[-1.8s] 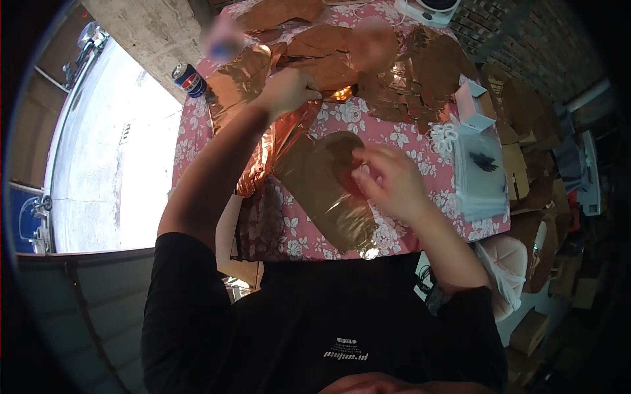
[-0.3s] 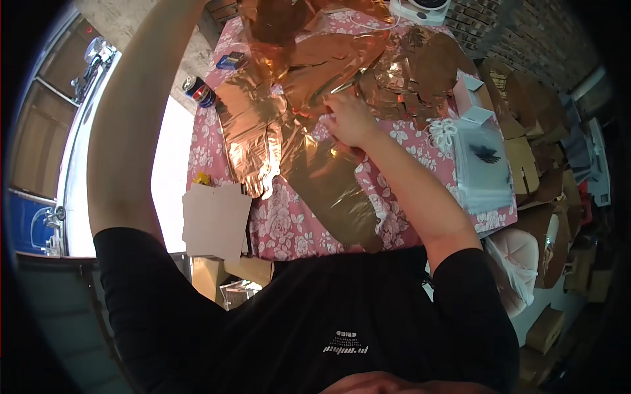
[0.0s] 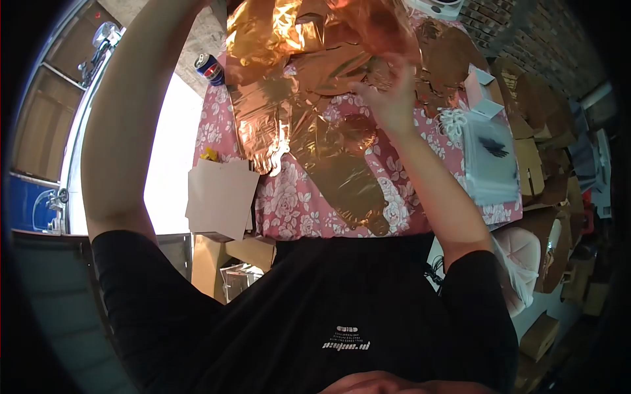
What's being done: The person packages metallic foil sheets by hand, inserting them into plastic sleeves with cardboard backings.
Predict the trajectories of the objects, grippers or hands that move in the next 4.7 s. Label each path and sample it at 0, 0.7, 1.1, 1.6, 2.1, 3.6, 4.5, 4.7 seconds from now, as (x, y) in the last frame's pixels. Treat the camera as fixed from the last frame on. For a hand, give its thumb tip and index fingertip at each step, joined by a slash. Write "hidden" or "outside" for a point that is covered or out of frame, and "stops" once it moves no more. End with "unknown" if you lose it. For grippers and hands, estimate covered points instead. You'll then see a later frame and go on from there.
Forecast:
copper foil balloon sheet with cutout: (311, 25) (340, 131) (352, 143) (352, 152) (349, 151) (353, 163) stops
curved copper foil balloon sheet: (439, 64) (439, 64) (439, 64) (439, 64) (439, 64) (438, 69) (432, 49) (426, 43)
left hand: outside (344, 37)/(335, 26) (360, 79)/(357, 66) (298, 168)/(298, 147) (285, 154)/(283, 132) (425, 62)/(431, 50) (418, 30)/(413, 15) (429, 3)/(422, 1)
right hand: (356, 83)/(383, 53) (422, 161)/(423, 165) (425, 177)/(431, 176) (421, 175)/(431, 175) (420, 177)/(433, 169) (445, 77)/(448, 78) (454, 33)/(452, 25) (455, 23)/(453, 16)

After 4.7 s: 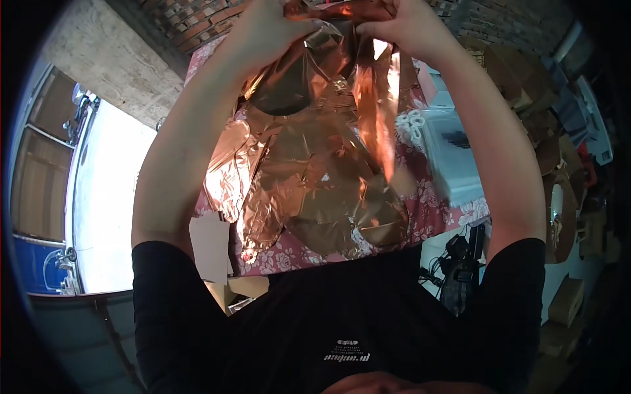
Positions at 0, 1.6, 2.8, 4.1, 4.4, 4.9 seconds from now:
curved copper foil balloon sheet: (335, 64) (300, 154) (292, 202) (340, 196) (341, 190) (343, 194)
left hand: (321, 20)/(317, 20) (251, 77)/(258, 80) (253, 159)/(256, 154) (305, 158)/(295, 154) (304, 152)/(295, 144) (302, 156)/(289, 143)
right hand: (362, 28)/(360, 20) (412, 80)/(428, 6) (353, 234)/(350, 210) (397, 217)/(394, 205) (399, 207)/(396, 195) (402, 213)/(399, 199)

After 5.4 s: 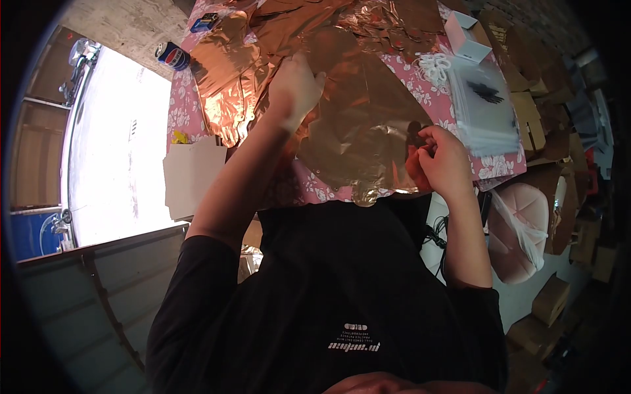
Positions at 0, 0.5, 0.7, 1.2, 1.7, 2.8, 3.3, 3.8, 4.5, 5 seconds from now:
curved copper foil balloon sheet: (357, 123) (356, 124) (356, 125) (354, 121) (341, 116) (330, 76) stops
long copper foil balloon sheet: (227, 84) (227, 84) (227, 84) (227, 84) (216, 98) (178, 112) (155, 64) (92, 64) (94, 193) (341, 117)
left hand: (321, 74)/(302, 63) (318, 76)/(304, 62) (317, 74)/(304, 65) (223, 83)/(218, 63) (214, 94)/(212, 89) (187, 88)/(189, 69) (133, 20)/(138, 17) unknown
right hand: (426, 150)/(425, 135) (424, 148)/(424, 131) (424, 147)/(424, 131) (442, 139)/(445, 126) (417, 131)/(416, 118) (214, 59)/(218, 64) (229, 115)/(223, 109) (204, 51)/(230, 1) (284, 191)/(282, 181) (395, 184)/(400, 183)

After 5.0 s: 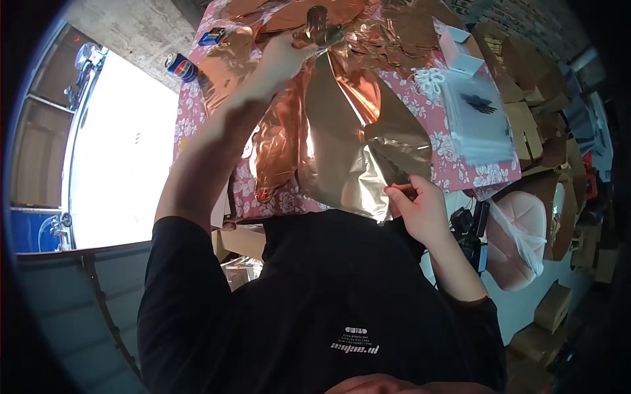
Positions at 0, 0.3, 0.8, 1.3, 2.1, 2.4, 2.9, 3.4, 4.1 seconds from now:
long copper foil balloon sheet: (340, 128) (350, 129) (349, 130) (349, 133) (351, 139) (355, 139) (360, 139) (360, 142) (338, 143)
left hand: (314, 47)/(307, 55) (321, 58)/(311, 57) (321, 62)/(312, 59) (321, 62)/(313, 58) (329, 77)/(319, 46) (349, 134)/(346, 86) (349, 137)/(347, 87) unknown
right hand: (391, 192)/(396, 191) (401, 182)/(409, 178) (399, 182)/(409, 177) (397, 184)/(413, 182) (397, 185)/(413, 180) (398, 185)/(413, 181) (409, 133)/(427, 117) (406, 138)/(409, 126) (374, 150)/(367, 130)

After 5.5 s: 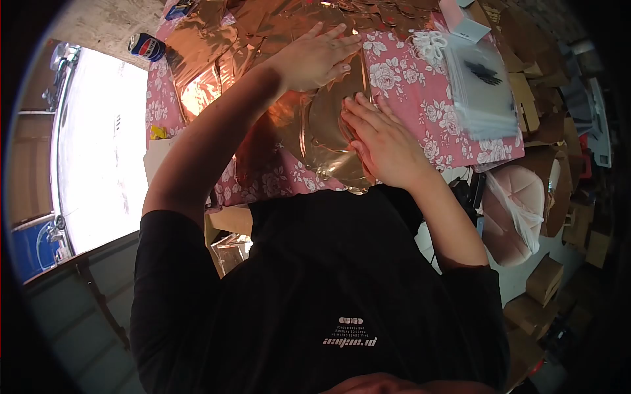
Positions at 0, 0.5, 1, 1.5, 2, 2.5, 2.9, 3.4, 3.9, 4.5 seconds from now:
long copper foil balloon sheet: (330, 108) (330, 102) (312, 98) (310, 100) (309, 102) (328, 109) (327, 111) (329, 109) (327, 109) (320, 100)
left hand: (345, 66)/(358, 41) (327, 35)/(322, 11) (247, 106)/(230, 106) (243, 117)/(226, 116) (238, 114)/(228, 108) (320, 97)/(307, 65) (323, 106)/(317, 73) (333, 121)/(324, 77) unknown

